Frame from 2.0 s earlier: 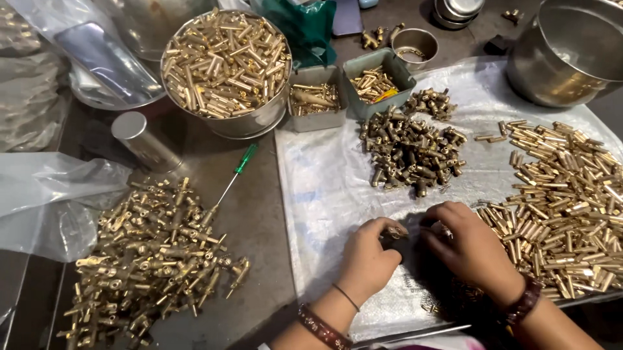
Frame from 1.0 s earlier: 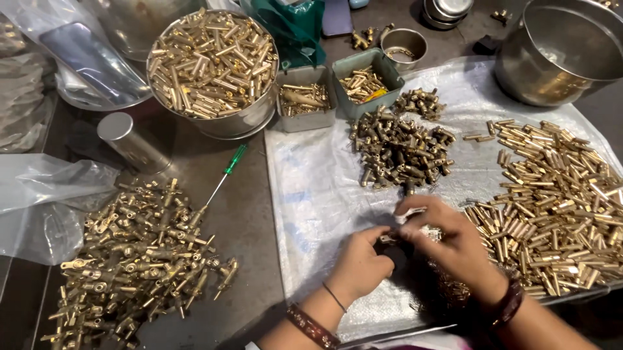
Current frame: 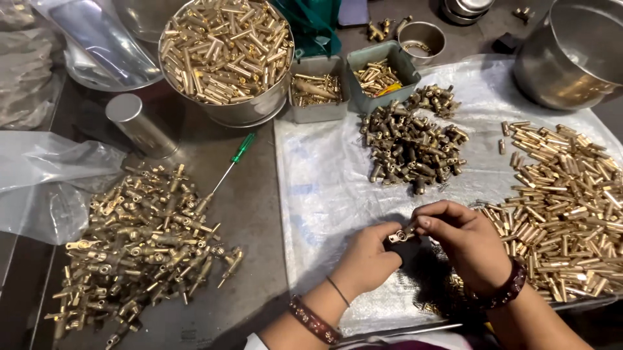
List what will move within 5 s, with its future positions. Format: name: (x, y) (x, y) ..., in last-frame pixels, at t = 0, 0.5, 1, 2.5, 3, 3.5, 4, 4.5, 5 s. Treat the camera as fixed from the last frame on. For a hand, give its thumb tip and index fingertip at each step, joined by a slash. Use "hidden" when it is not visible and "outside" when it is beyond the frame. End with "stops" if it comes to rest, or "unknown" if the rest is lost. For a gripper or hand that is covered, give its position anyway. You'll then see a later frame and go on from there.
brass valve body: (398, 236) hidden hidden (381, 247) (387, 246) hidden hidden hidden hidden
brass valve body: hidden hidden (422, 185) (422, 185) (422, 185) (425, 186) (367, 211) (400, 237) (393, 226)
left hand: (396, 256)/(407, 232) (401, 238)/(397, 232) (406, 243)/(399, 255) (376, 221)/(385, 235) (384, 229)/(398, 232) (388, 223)/(397, 238) (378, 225)/(387, 211) (398, 253)/(405, 231) (395, 250)/(411, 230)
right hand: (428, 222)/(421, 213) (414, 252)/(411, 237) (417, 255)/(404, 219) (400, 244)/(396, 229) (403, 246)/(402, 234) (425, 196)/(431, 182) (425, 248)/(421, 235) (425, 233)/(420, 219) (493, 185)/(493, 171)

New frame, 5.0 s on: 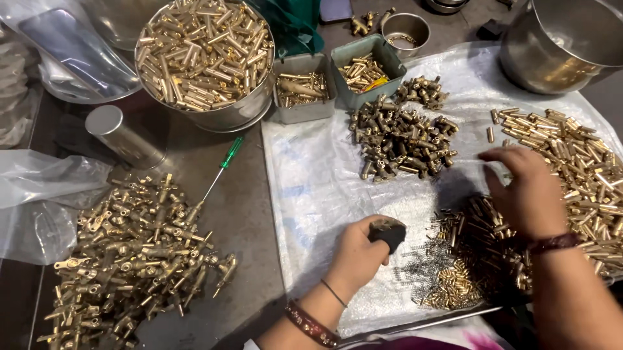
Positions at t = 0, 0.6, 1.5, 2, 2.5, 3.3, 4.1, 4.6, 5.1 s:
brass valve body: (384, 225) (376, 222) (398, 240) (388, 238) (379, 235) (376, 244) hidden hidden hidden
brass valve body: hidden hidden hidden hidden hidden hidden (457, 152) (356, 215) (370, 225)
left hand: (387, 248)/(402, 227) (381, 241)/(396, 226) (396, 260)/(406, 248) (392, 238)/(399, 236) (377, 213)/(392, 238) (373, 221)/(384, 232) (381, 224)/(392, 229) (372, 223)/(374, 213) (379, 242)/(385, 222)
right hand: (481, 178)/(480, 164) (507, 194)/(511, 183) (421, 228)/(409, 217) (427, 225)/(420, 208) (437, 214)/(441, 206) (388, 243)/(389, 230) (463, 156)/(463, 149) (444, 178)/(442, 168) (432, 185)/(435, 174)

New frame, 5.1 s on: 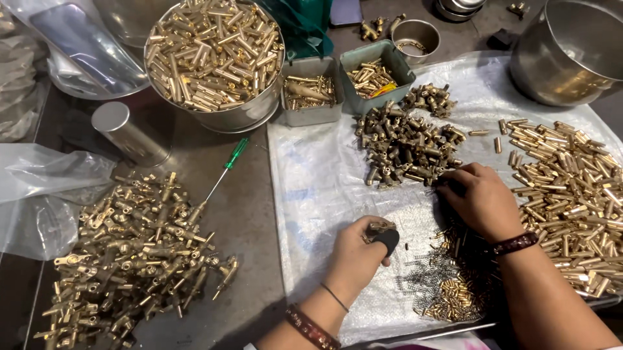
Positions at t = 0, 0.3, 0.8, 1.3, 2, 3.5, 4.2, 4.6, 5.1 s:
brass valve body: (378, 227) (383, 231) (385, 238) (376, 222) (393, 231) hidden (388, 237) (378, 244) hidden
left hand: (386, 245)/(392, 225) (394, 245)/(400, 230) (393, 251)/(398, 228) (383, 241)/(398, 220) (395, 245)/(408, 231) (402, 241)/(408, 252) (386, 215)/(398, 238) (372, 225)/(389, 233) (396, 231)/(403, 240)
right hand: (441, 189)/(445, 178) (444, 193)/(445, 184) (406, 235)/(402, 226) (413, 191)/(412, 181) (412, 191)/(413, 181) (422, 239)/(414, 227) (424, 236)/(423, 225) (396, 244)/(395, 230) (446, 176)/(444, 164)

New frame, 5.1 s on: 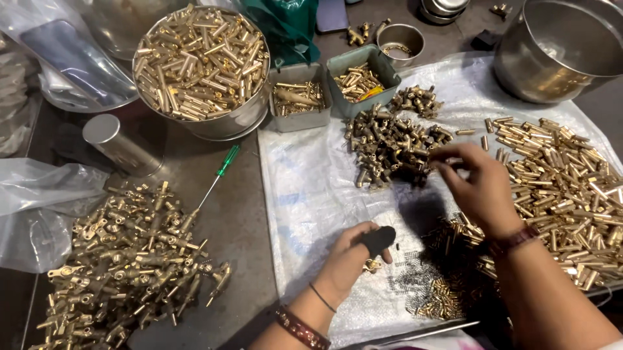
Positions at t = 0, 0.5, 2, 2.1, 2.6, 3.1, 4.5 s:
brass valve body: (431, 165) (369, 220) (370, 226) (378, 232) (385, 241) hidden (362, 246)
left hand: (383, 233)/(390, 243) (376, 230)/(388, 216) (378, 242)/(386, 232) (384, 244)/(389, 235) (384, 259)/(389, 234) (394, 253)/(401, 257) (359, 217)/(372, 224)
right hand: (430, 177)/(428, 166) (425, 206)/(419, 185) (499, 182)/(505, 174) (478, 181)/(476, 172) (411, 226)/(407, 207) (407, 250)/(400, 220) (379, 245)/(377, 230)

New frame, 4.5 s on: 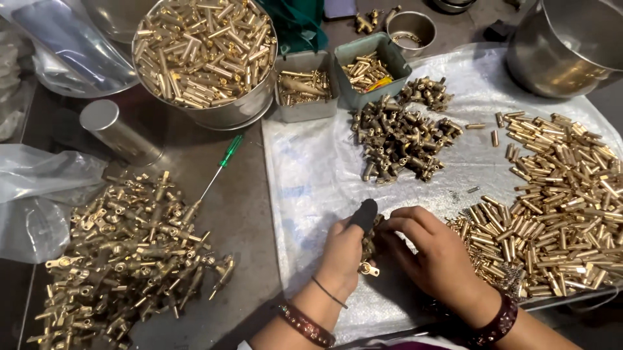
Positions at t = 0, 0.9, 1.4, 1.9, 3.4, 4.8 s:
left hand: (367, 212)/(380, 219) (274, 201)/(273, 182) (256, 207)/(238, 182) (378, 233)/(386, 228) (390, 256)/(396, 251) (393, 269)/(404, 256)
right hand: (389, 241)/(386, 226) (444, 254)/(445, 241) (438, 213)/(437, 196) (457, 118)/(460, 113) (457, 78)/(453, 78) (408, 125)/(409, 110)

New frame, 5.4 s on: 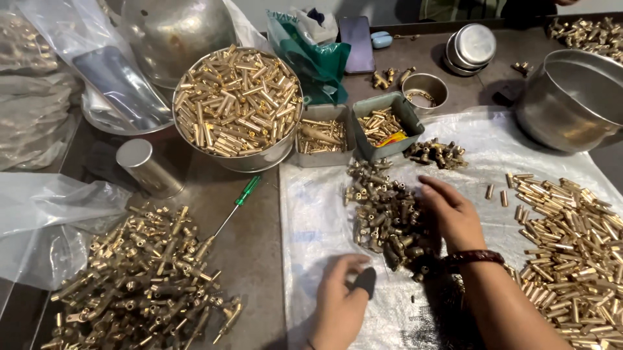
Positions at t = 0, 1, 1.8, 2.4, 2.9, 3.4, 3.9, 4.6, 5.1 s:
brass valve body: hidden hidden (415, 292) (379, 317) (407, 309) (398, 292) (410, 303) (398, 294) (388, 286)
left hand: (371, 285)/(372, 268) (387, 322)/(398, 302) (374, 333)/(380, 313) (380, 341)/(382, 327) (412, 332)/(423, 314) (395, 308)/(401, 288) (408, 324)/(415, 297) (404, 303)/(417, 307) (383, 264)/(398, 302)
right hand: (425, 192)/(420, 181) (418, 294)/(418, 273) (424, 302)/(425, 286) (414, 308)/(414, 298) (431, 323)/(428, 309) (486, 248)/(495, 242) (437, 288)/(428, 271) (476, 272)/(474, 257) (446, 285)/(451, 273)

